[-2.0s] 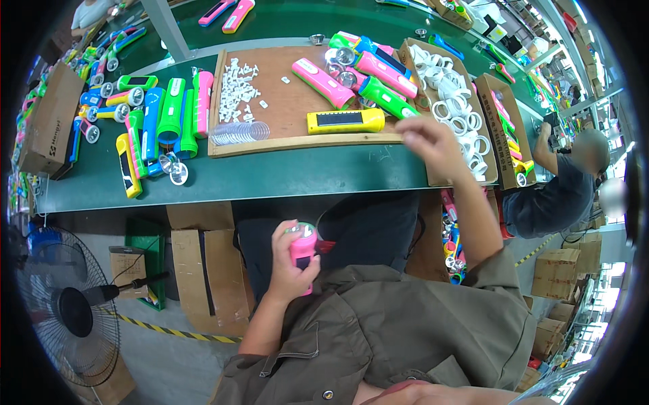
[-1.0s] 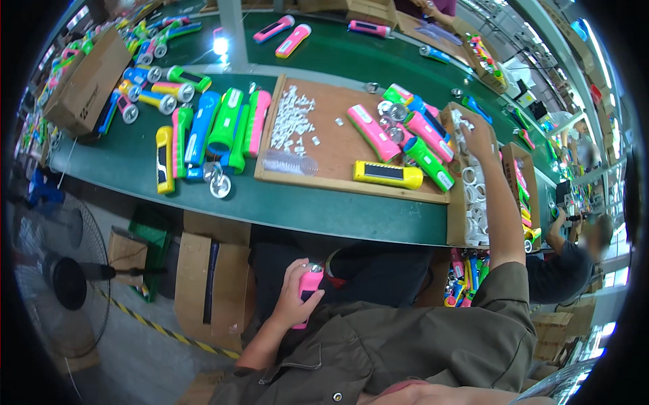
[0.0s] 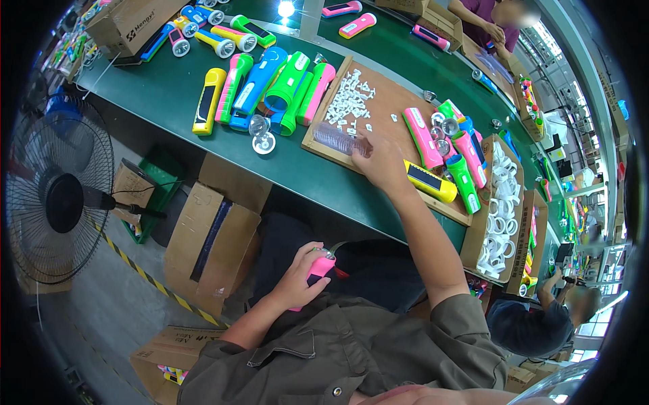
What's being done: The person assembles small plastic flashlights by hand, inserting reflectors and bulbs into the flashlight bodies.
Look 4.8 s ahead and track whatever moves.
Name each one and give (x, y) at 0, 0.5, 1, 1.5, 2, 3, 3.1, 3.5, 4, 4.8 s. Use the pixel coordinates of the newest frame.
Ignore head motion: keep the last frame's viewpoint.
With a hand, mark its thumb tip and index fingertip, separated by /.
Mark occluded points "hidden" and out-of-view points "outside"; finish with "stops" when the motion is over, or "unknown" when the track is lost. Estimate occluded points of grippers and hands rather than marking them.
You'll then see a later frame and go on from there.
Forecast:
pink and green flashlight: (315, 275) (326, 274) (337, 278) (340, 282) (343, 282) (340, 282) (340, 282) (339, 282) (356, 284) (359, 291)
clear plastic lens: (362, 148) (407, 164) (434, 187) (374, 265) (377, 264) (422, 235) (423, 232) (430, 227) (387, 264) hidden
left hand: (327, 281)/(325, 254) (336, 279)/(337, 251) (348, 285)/(352, 257) (345, 293)/(352, 267) (347, 295)/(354, 268) unknown
right hand: (357, 150)/(362, 134) (421, 159)/(409, 142) (433, 189)/(429, 175) (384, 263)/(376, 261) (387, 260)/(379, 258) (439, 235)/(433, 228) (439, 233)/(433, 225) (443, 232)/(438, 224) (393, 270)/(391, 264) (372, 289)/(373, 280)

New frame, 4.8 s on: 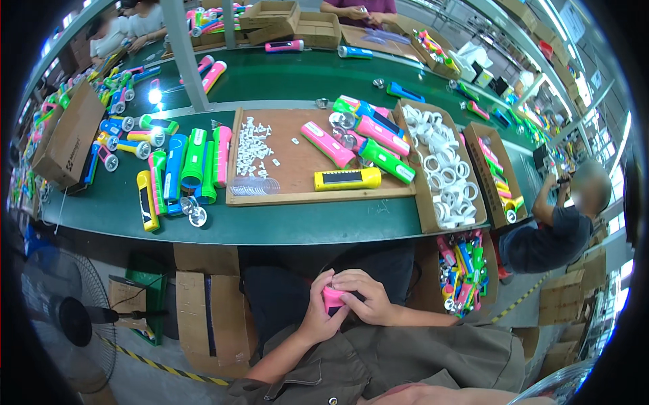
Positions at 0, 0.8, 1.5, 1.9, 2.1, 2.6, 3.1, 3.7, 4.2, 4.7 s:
pink and green flashlight: (334, 302) (337, 298) (341, 299) (337, 295) (340, 299) (342, 299) (336, 299) (348, 286) (375, 244) (365, 250)
left hand: (348, 305)/(329, 276) (345, 304)/(332, 277) (345, 303)/(334, 275) (342, 300)/(330, 272) (345, 303)/(336, 278) (347, 304)/(340, 279) (345, 306)/(332, 279) (358, 294)/(348, 268) (379, 258)/(379, 233) (384, 247)/(369, 225)
right hand: (342, 294)/(338, 287) (345, 293)/(342, 282) (349, 290)/(348, 278) (346, 290)/(346, 274) (348, 295)/(350, 280) (354, 298)/(353, 284) (424, 180)/(421, 175) (444, 167)/(441, 168) (369, 253)/(369, 209) (364, 250)/(355, 205)

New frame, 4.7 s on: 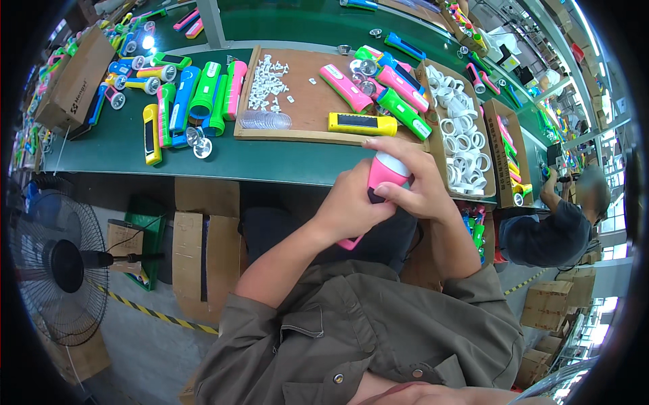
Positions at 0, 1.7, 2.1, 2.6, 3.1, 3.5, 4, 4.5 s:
pink and green flashlight: (375, 193) (385, 181) (373, 158) (374, 143) (385, 144) (384, 171) (382, 141) (372, 147)
white plastic ring: (392, 163) (420, 156) (401, 128) (396, 116) hidden hidden hidden hidden
left hand: (395, 194)/(382, 169) (375, 195)/(371, 163) (350, 178)/(353, 141) (357, 173)/(355, 133) (376, 158)/(373, 123) (381, 183)/(383, 154) (366, 153)/(359, 124) (361, 164)/(362, 146)
right hand: (374, 192)/(371, 143) (419, 158)/(394, 130) (397, 97)/(371, 117) (379, 88)/(359, 108) (410, 107)/(390, 105) (410, 137)/(391, 137) (408, 88)/(375, 85) (378, 121)/(359, 119)

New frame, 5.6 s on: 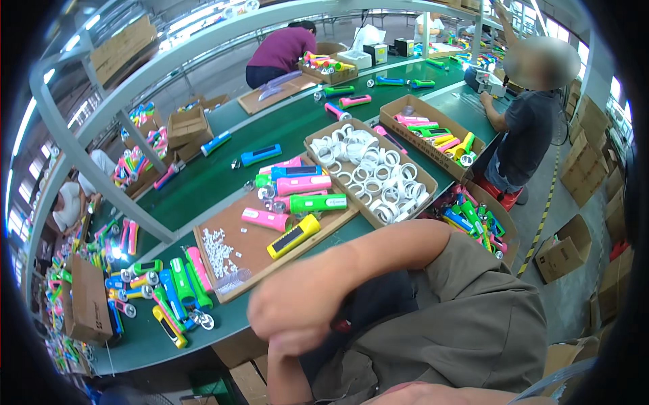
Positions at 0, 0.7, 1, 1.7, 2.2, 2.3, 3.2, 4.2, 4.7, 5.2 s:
pink and green flashlight: hidden (260, 226) (260, 218) (252, 233) (282, 257) (288, 273) (297, 338) (279, 323) (274, 306) (278, 300)
clear plastic lens: hidden hidden hidden (262, 210) (267, 252) (269, 260) (283, 328) (275, 312) (275, 294) (274, 278)
white plastic ring: hidden (265, 206) (267, 201) (251, 219) (260, 258) (262, 266) (281, 329) (267, 320) (252, 298) (336, 242)
left hand: (279, 309)/(266, 304) (262, 238)/(245, 228) (252, 234)/(243, 230) (270, 232)/(244, 224) (293, 255)/(276, 244) (302, 268)/(286, 255) (324, 342)/(314, 320) (308, 317)/(292, 297) (305, 305)/(284, 279) (298, 308)/(274, 279)
right hand: (281, 351)/(275, 336) (244, 193)/(237, 208) (236, 176)/(240, 213) (244, 240)/(232, 201) (260, 240)/(271, 239) (271, 256)/(279, 253) (307, 345)/(273, 327) (280, 333)/(250, 315) (269, 306)/(239, 290) (336, 245)/(324, 229)

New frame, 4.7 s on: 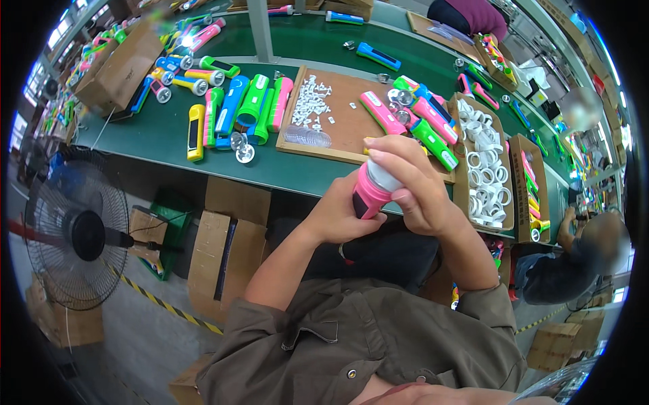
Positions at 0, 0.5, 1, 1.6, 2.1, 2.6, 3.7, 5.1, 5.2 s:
pink and green flashlight: (369, 196) (362, 192) (369, 191) (364, 194) (361, 194) (331, 195) (336, 205) (359, 212) (332, 222)
clear plastic lens: (374, 186) (380, 171) (384, 172) (378, 178) hidden hidden (498, 153) hidden hidden
white plastic ring: (384, 174) (434, 190) (425, 200) stops
left hand: (382, 219)/(385, 180) (375, 216)/(378, 172) (381, 215)/(384, 180) (380, 216)/(381, 175) (377, 218)/(375, 194) (354, 217)/(345, 185) (358, 225)/(354, 203) (367, 236)/(358, 210) (346, 247)/(331, 224)
right hand: (389, 197)/(373, 154) (430, 191)/(436, 171) (429, 197)/(440, 170) (383, 202)/(372, 174) (419, 177)/(414, 159) (419, 169)/(415, 158) (507, 160)/(505, 146) (440, 115)/(418, 101) (391, 108)/(367, 98)

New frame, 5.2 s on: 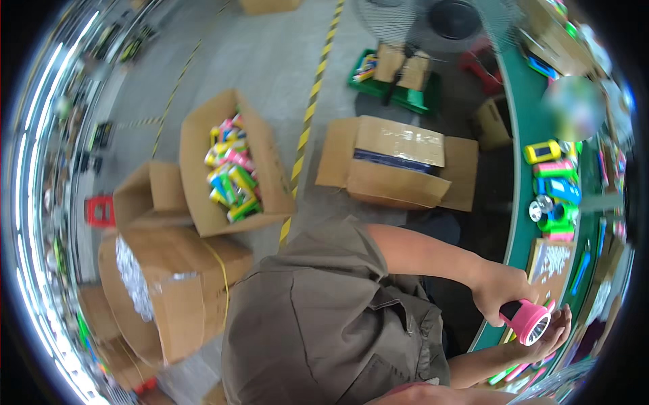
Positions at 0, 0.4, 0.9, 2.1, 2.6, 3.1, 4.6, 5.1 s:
pink and green flashlight: (518, 315) (518, 334) (500, 326) (507, 281) (486, 260) (478, 252) (588, 210) (509, 327)
clear plastic lens: hidden hidden hidden hidden hidden hidden (484, 346) (513, 351)
left hand: (496, 327)/(516, 314) (492, 340)/(517, 328) (478, 339)/(503, 340) (493, 299)/(514, 289) (475, 281)/(490, 273) (468, 277)/(486, 269) (598, 215)/(610, 196) (494, 336)/(528, 320)
right hand: (561, 336)/(568, 318) (557, 350)/(564, 338) (464, 402)/(470, 399) (471, 350)/(472, 345) (567, 319)/(565, 316) (601, 283)/(611, 280) (472, 355)/(479, 353) (506, 370)/(512, 366)

